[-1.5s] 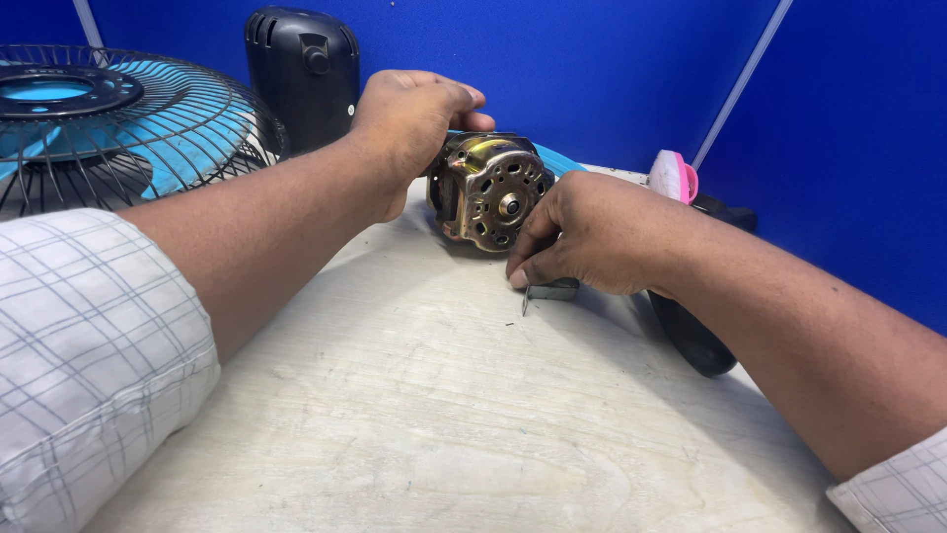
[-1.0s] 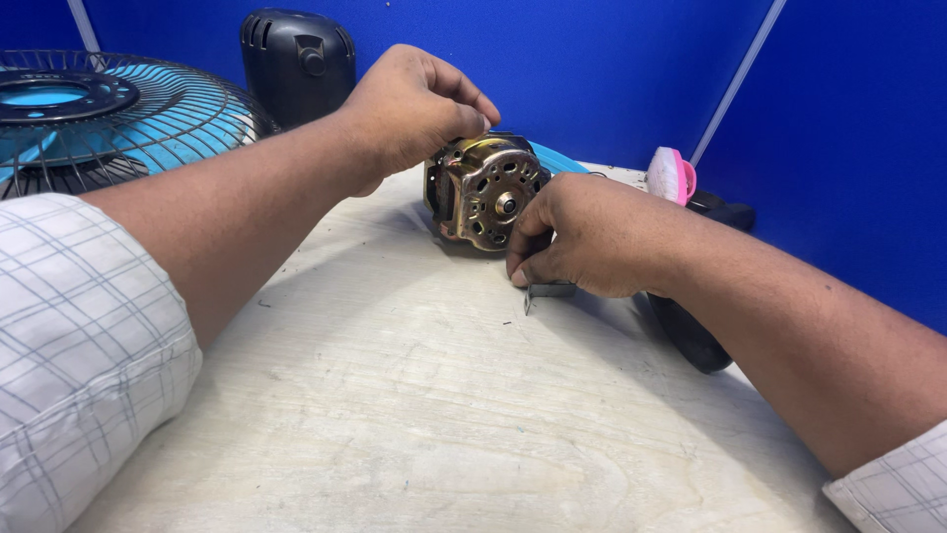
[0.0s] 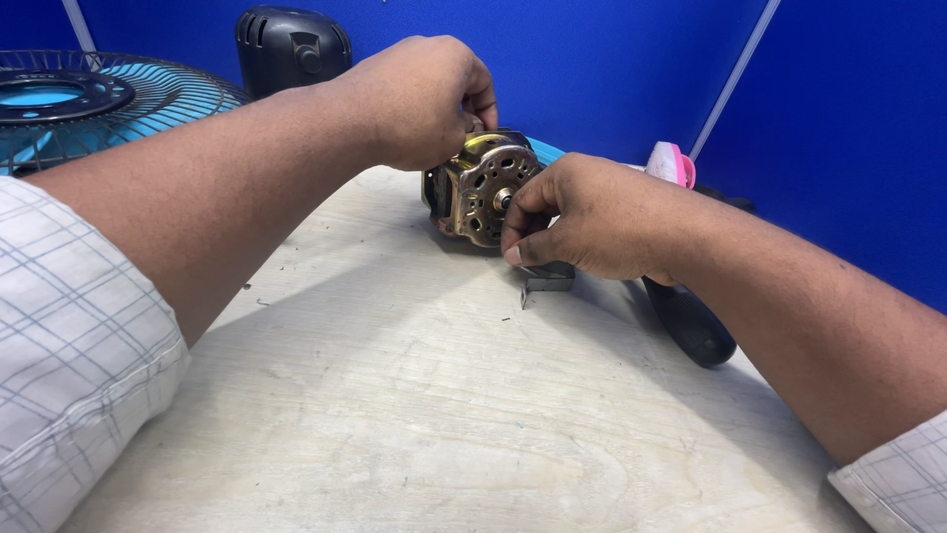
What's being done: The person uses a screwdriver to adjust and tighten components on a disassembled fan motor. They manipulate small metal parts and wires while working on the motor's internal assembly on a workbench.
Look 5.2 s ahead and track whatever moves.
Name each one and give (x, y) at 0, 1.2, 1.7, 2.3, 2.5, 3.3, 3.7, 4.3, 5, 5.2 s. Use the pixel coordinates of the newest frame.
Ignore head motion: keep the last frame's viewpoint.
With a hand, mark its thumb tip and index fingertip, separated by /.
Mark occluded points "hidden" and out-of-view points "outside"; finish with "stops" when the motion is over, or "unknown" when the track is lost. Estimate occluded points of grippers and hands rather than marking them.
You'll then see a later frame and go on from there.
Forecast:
long silver screw: hidden (544, 206) (524, 158) (525, 115) (527, 120) (543, 144) (546, 142) (541, 109) stops
left hand: (470, 125)/(478, 136) (510, 97)/(496, 108) (511, 133)/(508, 133) (513, 121)/(507, 121) (515, 122)/(510, 124) (533, 138)/(526, 142) (530, 108)/(529, 112) (542, 113)/(545, 61) (537, 125)/(542, 68) (527, 125)/(538, 65)
right hand: (501, 263)/(517, 266) (494, 227)/(501, 228) (536, 139)/(531, 142) (547, 108)/(543, 115) (542, 110)/(536, 117) (548, 107)/(538, 172) (563, 91)/(542, 125) (568, 93)/(559, 100) stops

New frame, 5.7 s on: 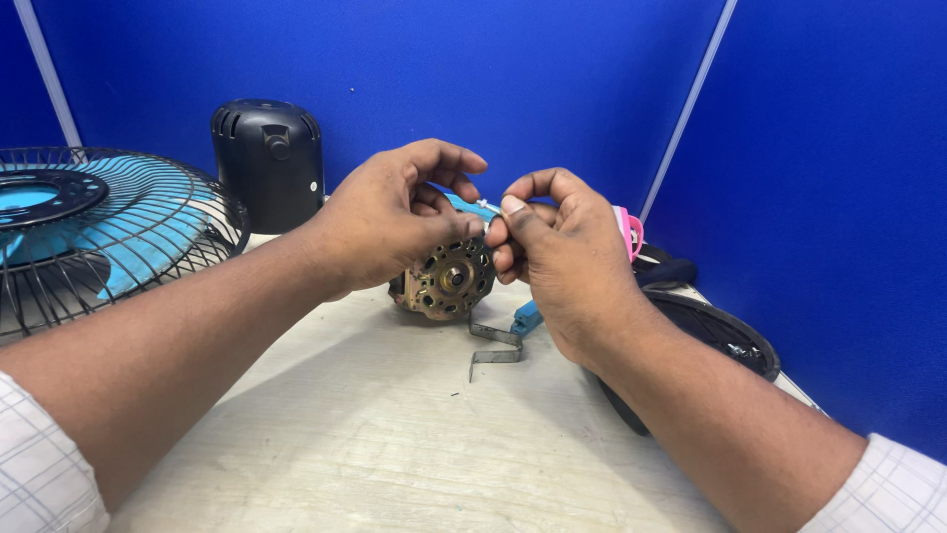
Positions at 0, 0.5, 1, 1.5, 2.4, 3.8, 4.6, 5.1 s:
brass-colored fan motor: (444, 274) (444, 274) (444, 274) (444, 274) (444, 274) (448, 254) (416, 246) (426, 251)
black-handled screwdriver: (617, 404) (617, 404) (617, 404) (617, 404) (612, 367) (581, 284) (572, 292) (567, 294)
long silver screw: (491, 207) (493, 209) (591, 287) (600, 319) hidden hidden hidden hidden
left hand: (479, 225)/(485, 171) (477, 222)/(476, 189) (473, 224)/(479, 206) (480, 233)/(485, 221) (452, 208)/(469, 194) (456, 246)/(415, 162) (444, 244)/(387, 120) (427, 291)/(398, 194)
right hand: (511, 199)/(506, 198) (509, 203)/(505, 206) (601, 279)/(603, 290) (600, 310)/(603, 317) (566, 329)/(592, 325) (532, 239)/(534, 245) (516, 253)/(516, 249) (509, 261)/(509, 252)

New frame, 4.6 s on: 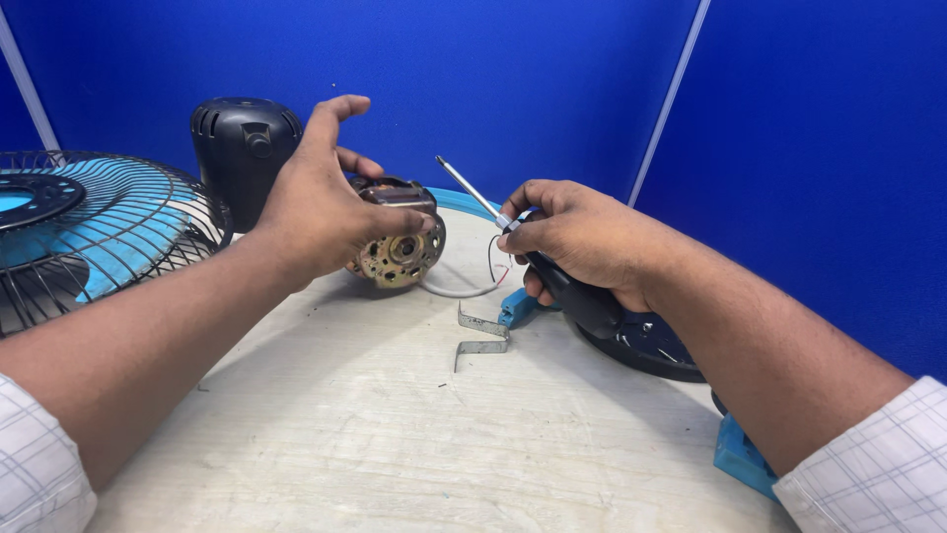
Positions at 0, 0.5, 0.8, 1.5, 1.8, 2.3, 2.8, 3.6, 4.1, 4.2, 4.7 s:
brass-colored fan motor: (397, 235) (408, 241) (408, 239) (374, 223) (379, 221) (397, 219) (431, 217) (436, 221) (432, 225) stops
black-handled screwdriver: (547, 271) (543, 274) (529, 278) (477, 273) (460, 267) (446, 284) (484, 281) (515, 270) (508, 264) (504, 268) (507, 253)
left hand: (426, 233)/(362, 109) (411, 281)/(380, 185) (420, 272)/(373, 210) (380, 235)/(344, 202) (392, 237)/(346, 192) (416, 252)/(348, 183) (447, 239)/(388, 180) (407, 209)/(407, 193) (396, 211)/(396, 198) stops
right hand: (497, 238)/(498, 234) (491, 247)/(492, 238) (488, 268)/(482, 233) (462, 249)/(456, 220) (456, 293)/(449, 240) (438, 328)/(434, 251) (485, 303)/(491, 265) (537, 301)/(530, 268) (537, 283)/(527, 264) (523, 271)/(516, 257) (566, 234)/(524, 240)

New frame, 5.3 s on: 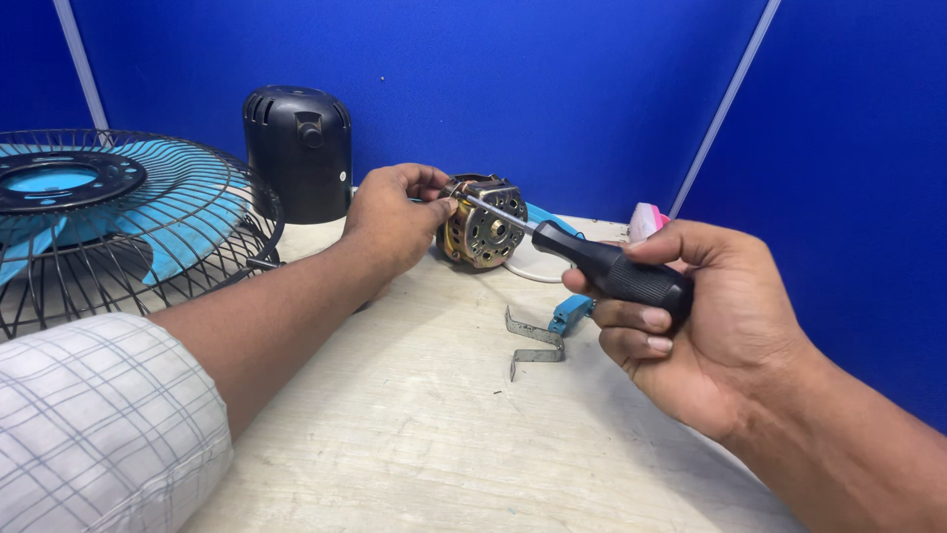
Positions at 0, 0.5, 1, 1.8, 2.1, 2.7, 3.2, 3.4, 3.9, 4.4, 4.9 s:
black-handled screwdriver: (582, 253) (584, 246) (578, 261) (532, 298) (544, 288) (546, 278) (552, 259) (544, 268) (553, 268) (579, 254) (573, 244)
right hand: (649, 256)/(632, 263) (656, 254)/(635, 260) (637, 258)/(608, 268) (564, 310)/(544, 313) (550, 307)/(550, 294) (566, 278)/(566, 294) (577, 275)/(558, 271) (560, 299)/(562, 261) (588, 274)/(591, 293) (640, 228)/(617, 256) (637, 217)/(626, 264)

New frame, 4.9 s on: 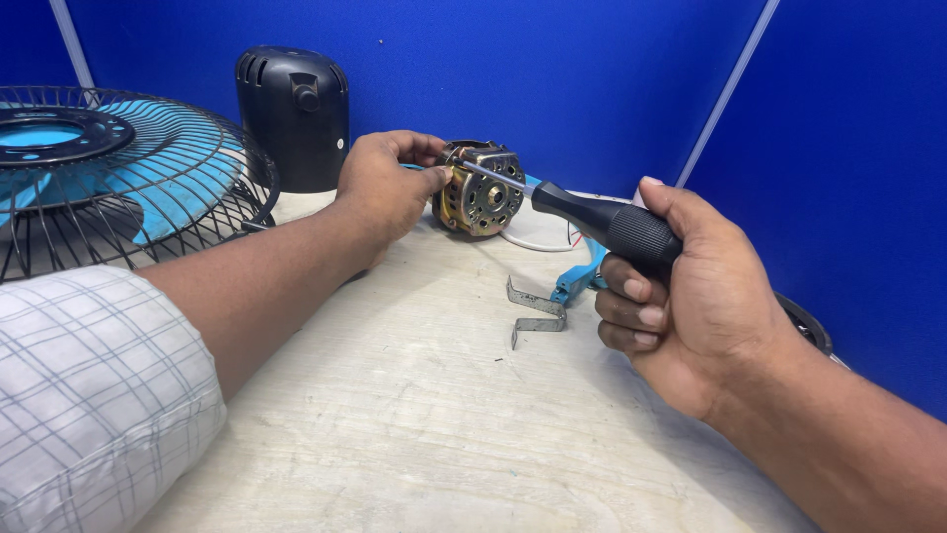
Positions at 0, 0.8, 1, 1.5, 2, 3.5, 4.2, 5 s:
brass-colored fan motor: (479, 190) (472, 172) (470, 175) (462, 184) stops
black-handled screwdriver: (577, 212) (556, 219) (555, 218) (545, 219) (556, 222) (560, 234) (570, 227) (571, 229)
left hand: (448, 174)/(449, 160) (440, 171)/(442, 156) (436, 171)/(433, 159) (429, 160)/(429, 159) (429, 163)/(425, 151) (434, 168)/(433, 157) (432, 173)/(424, 156) (389, 162)/(396, 144)
right hand: (644, 184)/(632, 232) (586, 209)/(566, 239) (590, 210)/(584, 256) (549, 250)/(553, 223) (610, 219)/(614, 254) (605, 225)/(581, 245) (644, 209)/(640, 239) (622, 229)/(627, 242)

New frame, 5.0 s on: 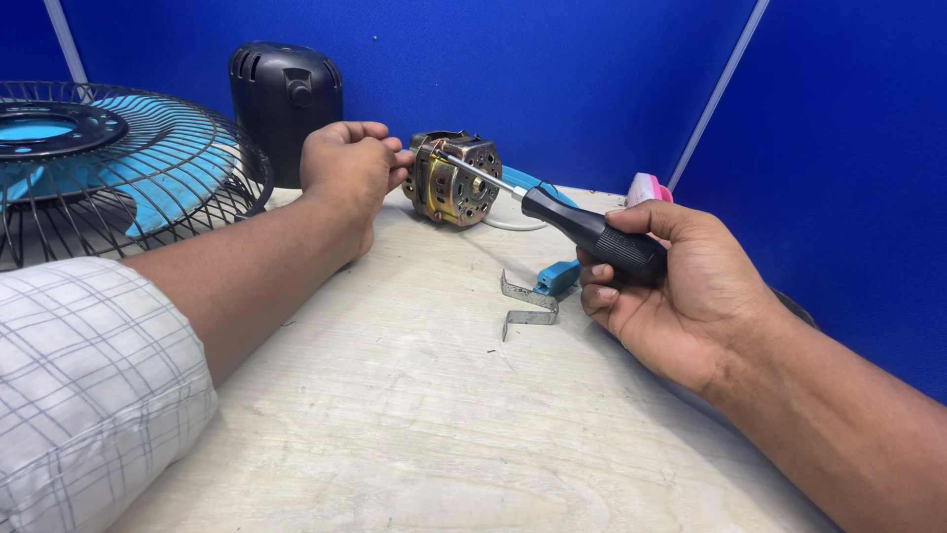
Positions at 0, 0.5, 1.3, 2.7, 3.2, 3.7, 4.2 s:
left hand: (382, 154)/(389, 136) (395, 125)/(392, 140) (397, 139)/(384, 128) (423, 168)/(415, 143) (422, 170)/(417, 140) (428, 165)/(421, 150) (427, 162)/(422, 150)
right hand: (614, 217)/(620, 230) (607, 222)/(614, 231) (604, 225)/(602, 234) (610, 217)/(637, 225) (629, 208)/(637, 231) (615, 212)/(628, 227) (620, 210)/(647, 220)

